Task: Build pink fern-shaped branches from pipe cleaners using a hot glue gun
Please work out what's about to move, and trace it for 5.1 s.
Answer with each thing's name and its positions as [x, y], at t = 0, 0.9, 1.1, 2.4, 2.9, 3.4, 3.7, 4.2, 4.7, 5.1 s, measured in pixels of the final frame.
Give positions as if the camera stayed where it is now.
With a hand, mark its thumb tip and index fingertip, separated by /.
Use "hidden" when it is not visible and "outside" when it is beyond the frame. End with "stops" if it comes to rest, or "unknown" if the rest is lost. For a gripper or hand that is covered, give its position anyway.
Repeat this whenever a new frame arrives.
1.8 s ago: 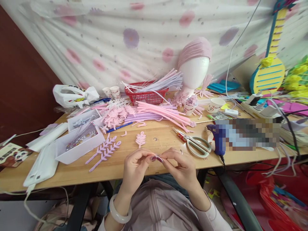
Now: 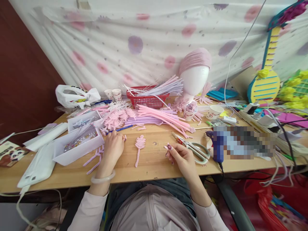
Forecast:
short pink pipe cleaner piece: [167, 147] hidden hidden [159, 153] [159, 153] [159, 153] [159, 153] [159, 153] hidden hidden
short pink pipe cleaner piece: [125, 137] [170, 154] [170, 154] [163, 150] [163, 150] [162, 150] [162, 150] [164, 150] hidden hidden
short pink pipe cleaner piece: hidden hidden hidden hidden hidden hidden [141, 125] [150, 127] [172, 154] [172, 158]
left hand: [123, 138]/[125, 140] [167, 153]/[168, 156] [167, 154]/[168, 158] [127, 128]/[129, 130] [122, 130]/[125, 128] [134, 129]/[137, 128] [140, 126]/[143, 127] [149, 129]/[150, 124] [171, 159]/[172, 139] [173, 165]/[174, 145]
right hand: [168, 147]/[167, 152] [171, 150]/[171, 157] [171, 151]/[172, 158] [167, 151]/[165, 152] [167, 151]/[165, 151] [167, 151]/[165, 152] [168, 151]/[165, 151] [171, 147]/[167, 148] [173, 149]/[171, 154] [173, 151]/[172, 157]

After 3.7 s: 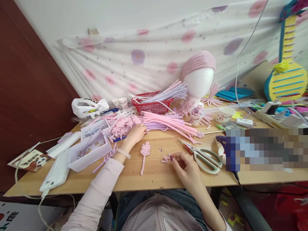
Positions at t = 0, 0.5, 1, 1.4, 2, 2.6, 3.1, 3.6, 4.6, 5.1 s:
pink pipe cleaner fern branch: [145, 153] [145, 153] [145, 153] [145, 153] [145, 153] [145, 153] [145, 153] [145, 153] [145, 153] [152, 153]
short pink pipe cleaner piece: [146, 132] [154, 133] [177, 162] [177, 166] [177, 163] [177, 162] [173, 160] [171, 159] [170, 162] [167, 158]
left hand: [145, 133]/[147, 134] [153, 135]/[153, 131] [176, 167]/[176, 145] [179, 173]/[179, 152] [173, 162]/[177, 162] [172, 163]/[175, 165] [173, 162]/[174, 164] [171, 158]/[171, 160] [165, 164]/[167, 168] [140, 163]/[141, 166]
right hand: [173, 158]/[171, 158] [176, 154]/[172, 155] [177, 156]/[176, 162] [177, 159]/[177, 164] [179, 158]/[179, 167] [180, 159]/[179, 171] [179, 161]/[178, 172] [175, 163]/[174, 170] [174, 161]/[173, 166] [166, 161]/[166, 164]

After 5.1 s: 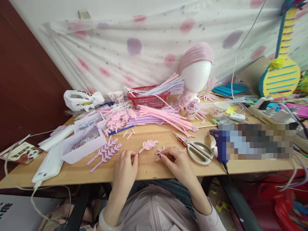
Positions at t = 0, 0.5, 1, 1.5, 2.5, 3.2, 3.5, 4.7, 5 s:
pink pipe cleaner fern branch: [147, 146] [163, 146] [153, 145] [144, 142] [142, 141] [134, 138] [134, 138] [101, 140] [101, 138]
left hand: [135, 156]/[136, 158] [150, 161]/[151, 160] [151, 163]/[150, 161] [144, 158]/[145, 158] [141, 159]/[143, 159] [138, 156]/[139, 155] [139, 156]/[139, 155] [113, 151]/[116, 150] [120, 152]/[120, 146]
right hand: [160, 154]/[160, 156] [166, 152]/[164, 155] [165, 149]/[160, 143] [164, 145]/[158, 134] [160, 150]/[152, 143] [165, 155]/[155, 158] [168, 152]/[158, 152] [133, 135]/[130, 138] [131, 138]/[131, 141]

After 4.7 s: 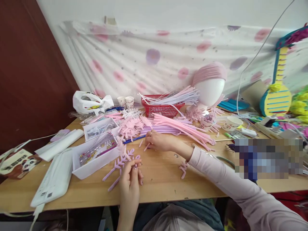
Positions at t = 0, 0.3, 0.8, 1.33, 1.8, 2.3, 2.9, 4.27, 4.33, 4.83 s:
pink pipe cleaner fern branch: [123, 151] [123, 149] [154, 141] [164, 144] [165, 147] [171, 149] [171, 151] [156, 147] [160, 147] [162, 147]
scissors with pale green handles: [223, 162] [223, 162] [223, 162] [223, 162] [223, 162] [223, 162] [223, 162] [217, 162] [216, 162] [224, 165]
short pink pipe cleaner piece: [147, 147] [151, 143] [180, 166] [186, 168] [185, 176] [185, 177] [184, 172] [196, 165] stops
left hand: [137, 164]/[138, 163] [145, 167]/[143, 158] [179, 177]/[172, 155] [182, 173]/[182, 165] [178, 171]/[179, 175] [179, 170]/[180, 178] [179, 170]/[178, 176] [167, 166]/[162, 166] [168, 166]/[163, 166] [170, 167]/[166, 168]
right hand: [150, 146]/[148, 149] [154, 149]/[153, 153] [186, 176]/[180, 175] [194, 170]/[187, 177] [190, 179]/[186, 188] [187, 178]/[185, 191] [188, 173]/[187, 184] [213, 162]/[209, 162] [212, 162]/[209, 162] [246, 160]/[265, 166]

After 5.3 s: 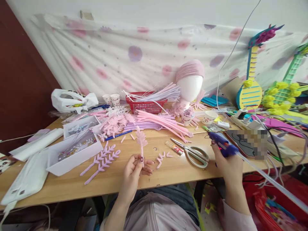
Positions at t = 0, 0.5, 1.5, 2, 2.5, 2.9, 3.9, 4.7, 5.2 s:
blue hot glue gun: [223, 144] [184, 165] [167, 167] [168, 167] [215, 146] stops
bent pink pipe cleaner piece: hidden hidden hidden hidden [159, 163] [159, 163] [145, 163] stops
left hand: [144, 158]/[143, 159] [145, 159]/[145, 162] [146, 160]/[147, 165] [146, 160]/[146, 166] [140, 158]/[140, 165] [141, 156]/[139, 163] [144, 156]/[141, 161] [143, 156]/[141, 162] [144, 159]/[142, 164]
right hand: [213, 143]/[213, 144] [176, 167]/[174, 171] [159, 170]/[162, 174] [159, 169]/[163, 173] [206, 142]/[208, 152] [208, 153]/[215, 155] [149, 165]/[144, 165] [151, 164]/[145, 167] [152, 163]/[147, 166]

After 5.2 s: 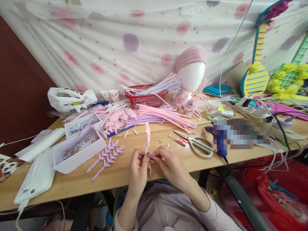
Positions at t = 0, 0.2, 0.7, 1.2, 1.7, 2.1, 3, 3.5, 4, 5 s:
pink pipe cleaner fern branch: [148, 137] [149, 137] [151, 137] [152, 138] [144, 137] [143, 136] [141, 136] [141, 136] [136, 136] [154, 137]
bent pink pipe cleaner piece: [151, 158] [152, 159] [154, 160] [156, 159] [155, 159] [156, 158] [160, 152] [158, 159] [158, 156] [158, 144]
left hand: [149, 153]/[147, 158] [150, 153]/[147, 158] [151, 153]/[148, 159] [155, 155]/[151, 159] [151, 154]/[146, 158] [151, 154]/[146, 157] [151, 152]/[150, 156] [153, 154]/[148, 158] [151, 153]/[145, 157] [155, 154]/[155, 156]
right hand: [157, 156]/[152, 160] [157, 157]/[153, 159] [158, 157]/[154, 161] [157, 157]/[156, 159] [158, 157]/[158, 162] [160, 156]/[159, 161] [165, 152]/[164, 155] [162, 155]/[161, 159] [164, 153]/[163, 157] [161, 141]/[159, 145]

